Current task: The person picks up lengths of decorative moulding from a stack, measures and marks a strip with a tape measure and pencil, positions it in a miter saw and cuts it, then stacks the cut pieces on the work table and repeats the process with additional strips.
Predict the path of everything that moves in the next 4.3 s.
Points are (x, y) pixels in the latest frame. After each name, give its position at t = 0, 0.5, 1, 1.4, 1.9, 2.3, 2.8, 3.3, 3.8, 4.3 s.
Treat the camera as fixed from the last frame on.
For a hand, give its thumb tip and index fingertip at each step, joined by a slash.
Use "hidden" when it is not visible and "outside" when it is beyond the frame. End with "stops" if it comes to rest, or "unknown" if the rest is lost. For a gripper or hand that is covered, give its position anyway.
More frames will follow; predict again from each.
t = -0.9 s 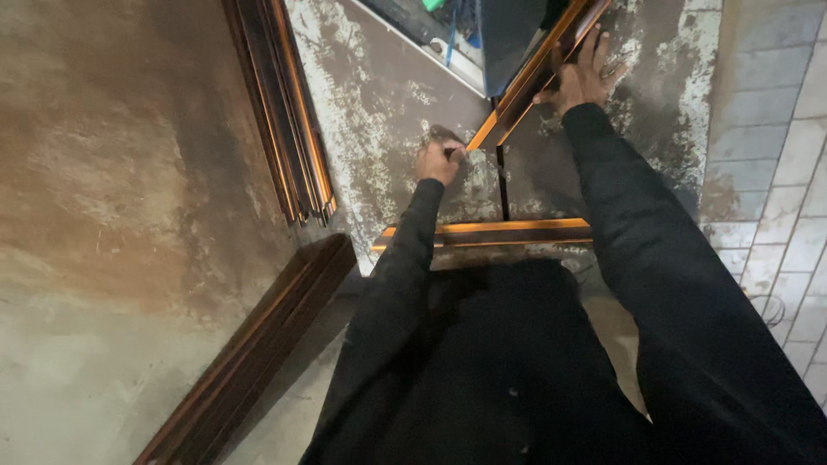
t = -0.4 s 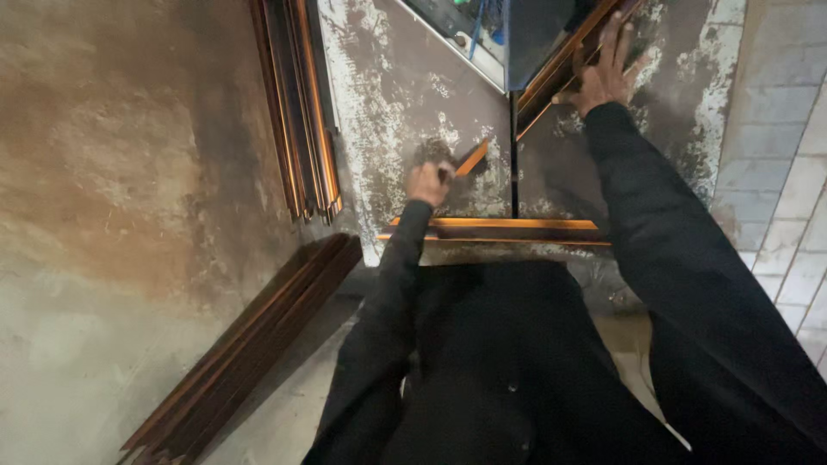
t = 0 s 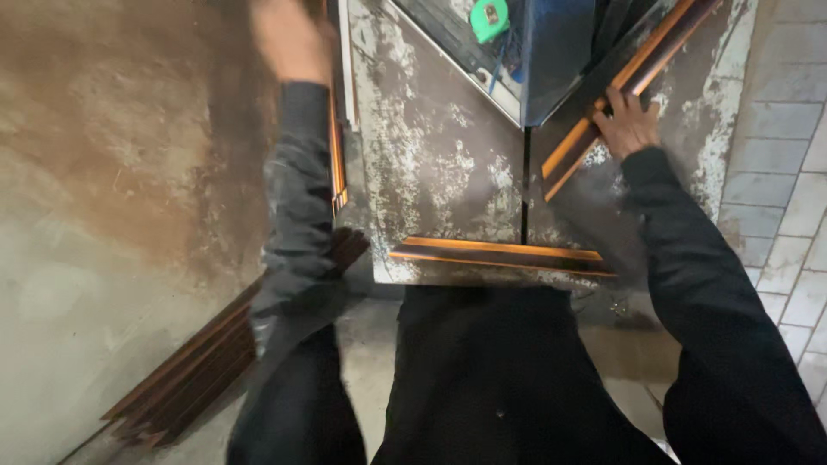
brown and orange moulding strip: (623, 90) (592, 200) (495, 210) (507, 134) (471, 52) (457, 35) (466, 36) (466, 40) (464, 44) (462, 52)
left hand: (356, 23)/(344, 18) (495, 246)/(484, 222) (346, 166)/(345, 169) (487, 117)/(440, 76) (457, 24)/outside (443, 8)/outside (512, 68)/(470, 6) (509, 71)/(467, 10) (506, 77)/(465, 15) (509, 85)/(465, 31)
right hand: (589, 128)/(581, 101) (543, 232)/(532, 199) (573, 246)/(600, 205) (578, 186)/(608, 162) (556, 116)/(557, 111) (540, 103)/(543, 98) (549, 104)/(559, 98) (555, 109)/(556, 107) (556, 113)/(551, 111) (561, 122)/(553, 115)

